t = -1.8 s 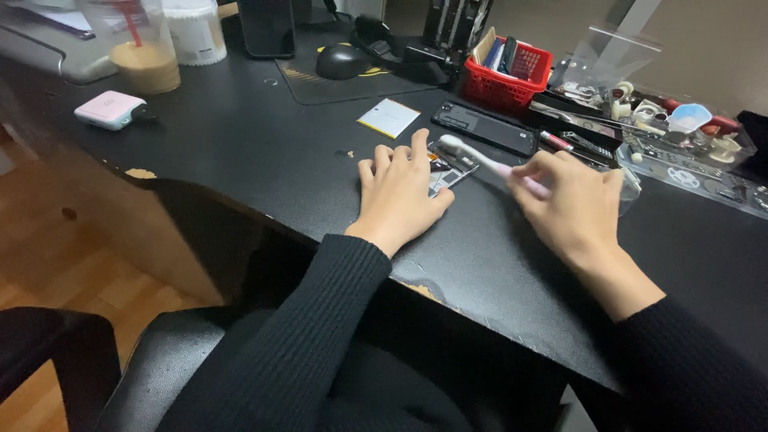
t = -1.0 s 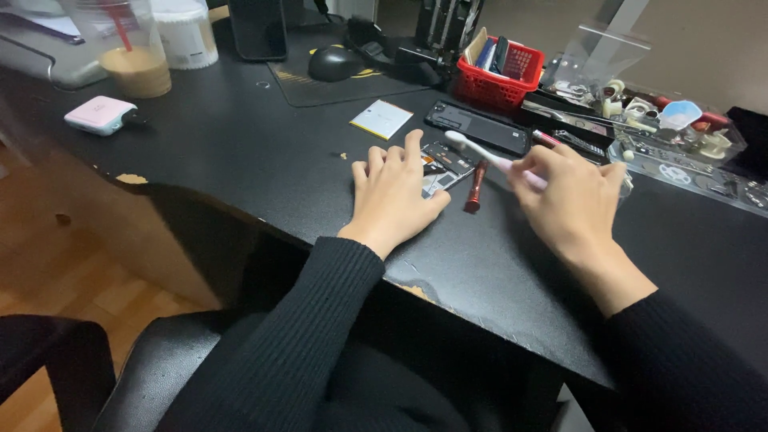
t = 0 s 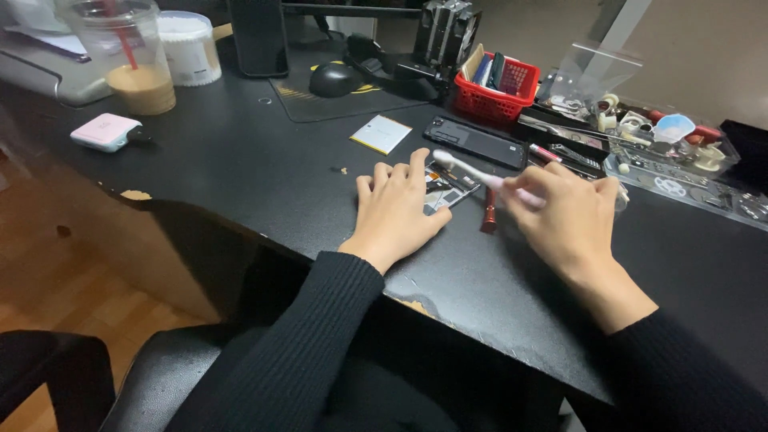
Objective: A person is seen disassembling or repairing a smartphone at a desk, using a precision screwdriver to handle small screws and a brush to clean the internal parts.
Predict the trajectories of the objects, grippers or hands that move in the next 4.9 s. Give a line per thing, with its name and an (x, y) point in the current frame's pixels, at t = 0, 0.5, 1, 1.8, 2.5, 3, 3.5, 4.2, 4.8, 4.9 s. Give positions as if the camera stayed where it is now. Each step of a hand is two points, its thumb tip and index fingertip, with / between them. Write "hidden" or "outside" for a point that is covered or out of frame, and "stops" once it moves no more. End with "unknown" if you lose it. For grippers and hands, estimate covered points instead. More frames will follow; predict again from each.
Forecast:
left hand: (447, 209)/(424, 154) (447, 208)/(421, 153) (438, 206)/(415, 153) (438, 207)/(413, 157) (443, 203)/(413, 157) (442, 202)/(414, 161) stops

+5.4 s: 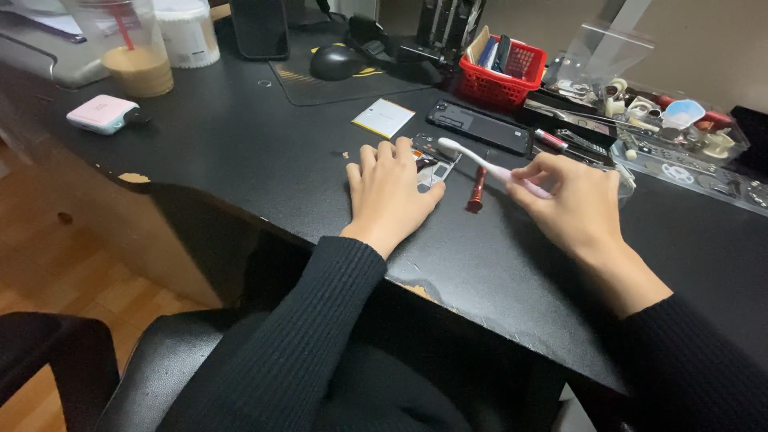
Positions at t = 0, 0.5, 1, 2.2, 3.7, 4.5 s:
white and pink toothbrush: (500, 173) (494, 171) (491, 174) (493, 171) (482, 170) (476, 166)
left hand: (436, 186)/(406, 150) (442, 188)/(406, 152) (448, 189)/(409, 155) (438, 178)/(397, 169) (400, 163)/(392, 160) (416, 172)/(409, 168)
right hand: (509, 187)/(517, 178) (500, 191)/(514, 181) (500, 190)/(511, 182) (511, 189)/(509, 178) (493, 186)/(489, 174) (501, 188)/(488, 172)

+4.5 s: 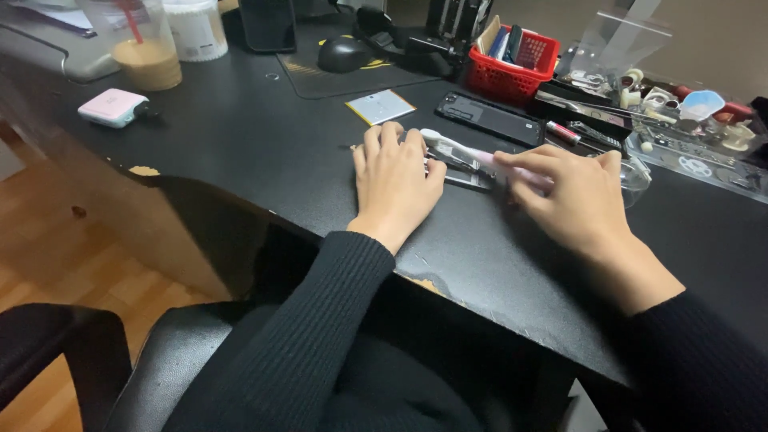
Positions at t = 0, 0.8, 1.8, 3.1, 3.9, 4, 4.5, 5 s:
white and pink toothbrush: (487, 160) (485, 160) (529, 144) (538, 154) (542, 158) (538, 156) (538, 155) (504, 158)
opened smartphone chassis: (436, 162) (431, 152) (435, 153) (427, 151) (425, 148) (425, 148) (426, 146) (424, 134)
left hand: (425, 166)/(418, 162) (430, 168)/(414, 154) (443, 174)/(414, 161) (434, 170)/(406, 163) (432, 169)/(403, 158) (433, 169)/(403, 158) (435, 163)/(403, 159) (435, 136)/(401, 158)
right hand: (513, 182)/(499, 165) (503, 174)/(490, 159) (553, 165)/(534, 151) (557, 170)/(547, 161) (557, 176)/(550, 165) (558, 175)/(548, 163) (555, 172)/(546, 161) (536, 178)/(522, 156)

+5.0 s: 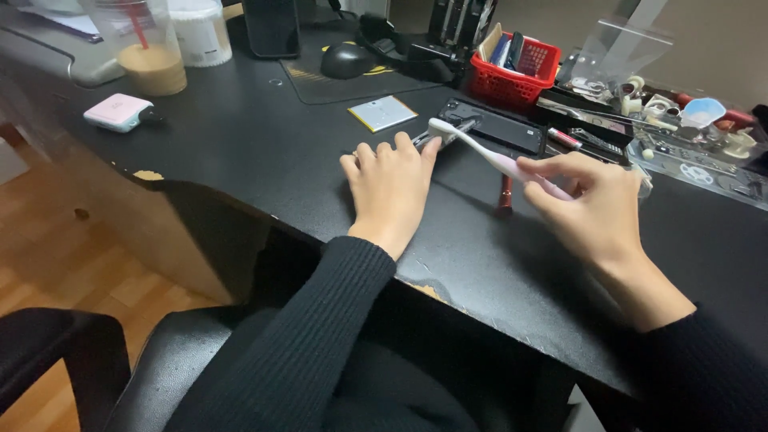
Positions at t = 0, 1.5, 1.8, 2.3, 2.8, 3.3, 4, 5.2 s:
white and pink toothbrush: (504, 164) (476, 172) (519, 147) (512, 151) (482, 171) (524, 144) (535, 138) (515, 144)
left hand: (436, 142)/(402, 163) (424, 146)/(395, 164) (428, 146)/(401, 171) (425, 146)/(401, 167) (426, 145)/(401, 168) (429, 146)/(411, 160) (427, 158)/(405, 150) (417, 158)/(377, 79)
right hand: (536, 185)/(522, 163) (504, 197)/(499, 176) (535, 175)/(532, 166) (532, 184)/(525, 171) (507, 202)/(500, 181) (534, 168)/(532, 152) (548, 163)/(545, 149) (532, 171)/(529, 154)

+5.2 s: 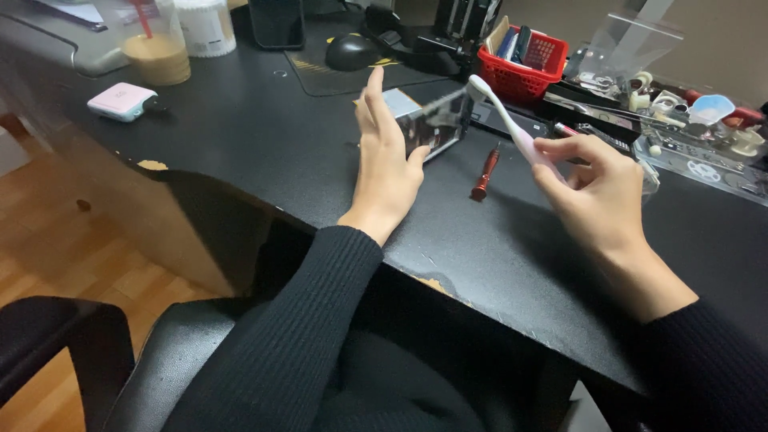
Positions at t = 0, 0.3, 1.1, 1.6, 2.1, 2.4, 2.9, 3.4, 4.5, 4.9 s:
white and pink toothbrush: (522, 139) (522, 140) (487, 165) (484, 163) (497, 150) (507, 147) (528, 138) (526, 151) (545, 135) (534, 140)
opened smartphone chassis: (430, 126) (431, 123) (438, 121) (437, 122) (437, 128) (438, 128) (442, 126) (444, 123) (451, 115) (444, 104)
left hand: (423, 152)/(383, 71) (426, 144)/(418, 133) (427, 137)/(422, 151) (427, 137)/(411, 161) (429, 138)/(411, 162) (429, 137)/(416, 159) (423, 138)/(422, 153) (426, 131)/(423, 148) (430, 127)/(427, 136) (424, 117)/(420, 128)
right hand: (539, 167)/(536, 150) (535, 167)/(534, 155) (511, 192)/(505, 170) (510, 190)/(503, 169) (518, 179)/(515, 166) (523, 173)/(519, 163) (537, 155)/(541, 140) (528, 165)/(533, 150) (550, 155)/(552, 136) (541, 160)/(542, 142)

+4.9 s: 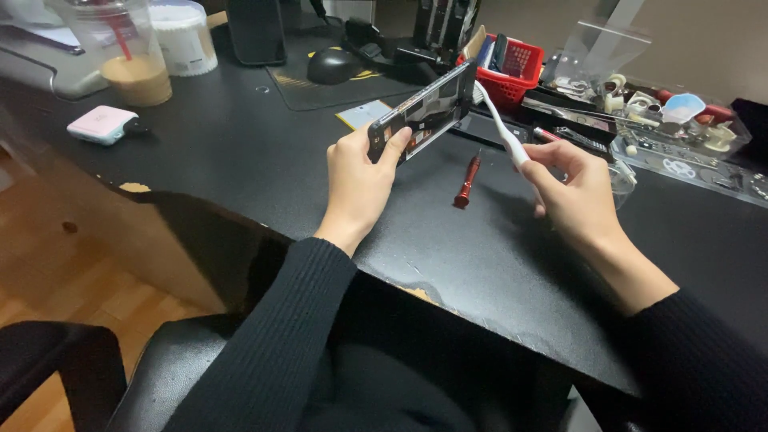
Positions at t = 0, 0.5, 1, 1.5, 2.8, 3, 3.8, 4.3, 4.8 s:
white and pink toothbrush: (512, 145) (511, 142) (523, 136) (525, 138) (495, 142) (507, 134) (483, 162) (519, 133) (534, 132)
opened smartphone chassis: (422, 114) (423, 106) (429, 117) (430, 122) (368, 105) (371, 108) (366, 125) (384, 151) (397, 163)
left hand: (403, 127)/(401, 138) (402, 120)/(401, 138) (412, 131)/(396, 159) (412, 134)/(407, 151) (316, 117)/(330, 127) (315, 118)/(323, 127) (318, 118)/(312, 124) (342, 130)/(338, 131) (365, 155)/(356, 154)
right hand: (520, 164)/(521, 146) (518, 163)/(518, 144) (531, 159)/(526, 146) (529, 158)/(525, 145) (507, 168)/(504, 155) (515, 163)/(511, 150) (496, 180)/(490, 168) (528, 156)/(524, 143) (541, 153)/(536, 142)

